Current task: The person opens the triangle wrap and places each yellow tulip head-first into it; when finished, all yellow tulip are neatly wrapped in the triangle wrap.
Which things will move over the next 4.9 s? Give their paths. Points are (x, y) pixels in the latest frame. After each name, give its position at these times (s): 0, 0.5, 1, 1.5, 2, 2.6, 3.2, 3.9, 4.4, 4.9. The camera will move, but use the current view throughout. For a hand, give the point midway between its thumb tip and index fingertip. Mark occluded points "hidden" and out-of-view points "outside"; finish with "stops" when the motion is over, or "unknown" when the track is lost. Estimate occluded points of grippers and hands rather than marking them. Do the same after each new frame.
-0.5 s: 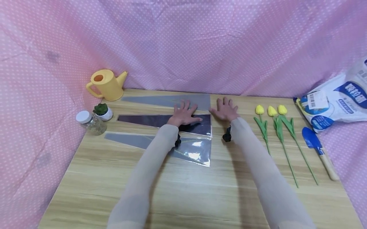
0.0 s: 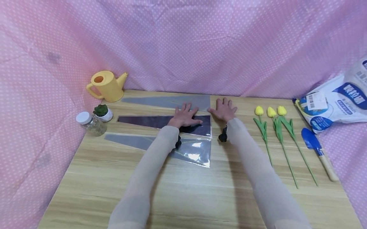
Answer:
right hand: (213, 104) (209, 104) (205, 99) (207, 94) (207, 93) (204, 94) (204, 95) (207, 100) (211, 105) (211, 101)

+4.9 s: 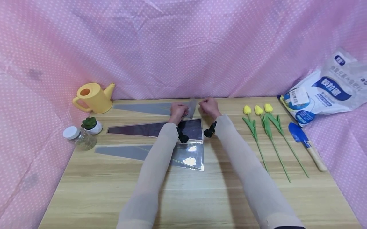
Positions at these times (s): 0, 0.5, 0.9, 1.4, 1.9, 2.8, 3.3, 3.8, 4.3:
yellow tulip: (256, 139) (256, 139) (256, 139) (256, 139) (256, 139) (256, 140) (253, 138) (245, 135) (239, 132)
right hand: (199, 104) (216, 101) (240, 105) (258, 123) (257, 139) (259, 143) (254, 140) (246, 138) (240, 133)

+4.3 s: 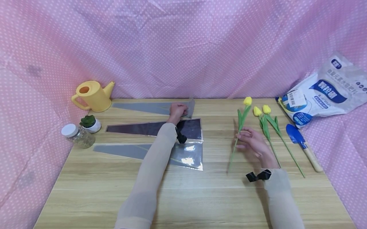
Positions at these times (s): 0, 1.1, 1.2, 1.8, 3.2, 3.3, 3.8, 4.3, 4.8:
yellow tulip: (239, 132) (232, 114) (233, 111) (233, 103) (224, 96) (224, 96) (219, 98) (219, 98) (211, 99)
right hand: (239, 133) (231, 114) (231, 111) (230, 101) (221, 93) (221, 93) (217, 96) (222, 93) (218, 94)

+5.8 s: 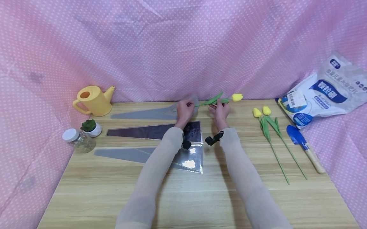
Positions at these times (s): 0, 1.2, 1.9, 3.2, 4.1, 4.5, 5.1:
translucent gray triangle wrap: (159, 113) (162, 113) (164, 112) (166, 111) (169, 110) (172, 110) (176, 110)
yellow tulip: (202, 104) (197, 105) (194, 105) (188, 107) (187, 107) (188, 106) (191, 107)
left hand: (192, 103) (195, 102) (196, 102) (199, 101) (198, 99) (184, 105) (175, 109)
right hand: (218, 98) (211, 98) (211, 100) (209, 99) (208, 100) (211, 101) (214, 101)

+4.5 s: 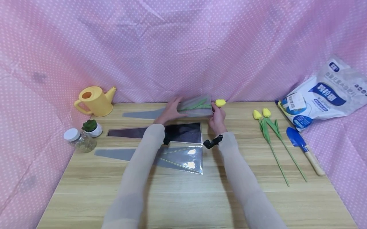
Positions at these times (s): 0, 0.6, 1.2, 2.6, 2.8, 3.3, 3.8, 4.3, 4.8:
translucent gray triangle wrap: (173, 111) (177, 111) (176, 111) (178, 111) (177, 111) (178, 110) (176, 110) (167, 110) (164, 111)
yellow tulip: (189, 107) (191, 108) (191, 109) (181, 111) (180, 111) (173, 112) (168, 111) (161, 112) (158, 113)
left hand: (185, 106) (176, 110) (176, 110) (179, 110) (178, 109) (178, 109) (176, 108) (168, 108) (164, 110)
right hand: (212, 102) (214, 103) (223, 103) (219, 105) (221, 105) (219, 101) (213, 103) (206, 110) (201, 112)

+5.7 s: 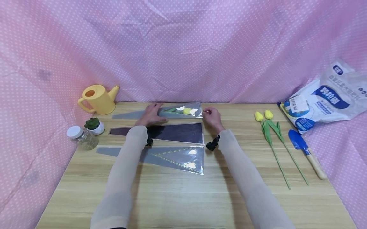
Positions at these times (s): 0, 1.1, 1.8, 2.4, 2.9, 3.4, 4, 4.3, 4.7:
left hand: (163, 111) (173, 121) (185, 138) unknown
right hand: (202, 113) (211, 123) (206, 132) (205, 135) (204, 135) (201, 134) (198, 130) (200, 127) (200, 126)

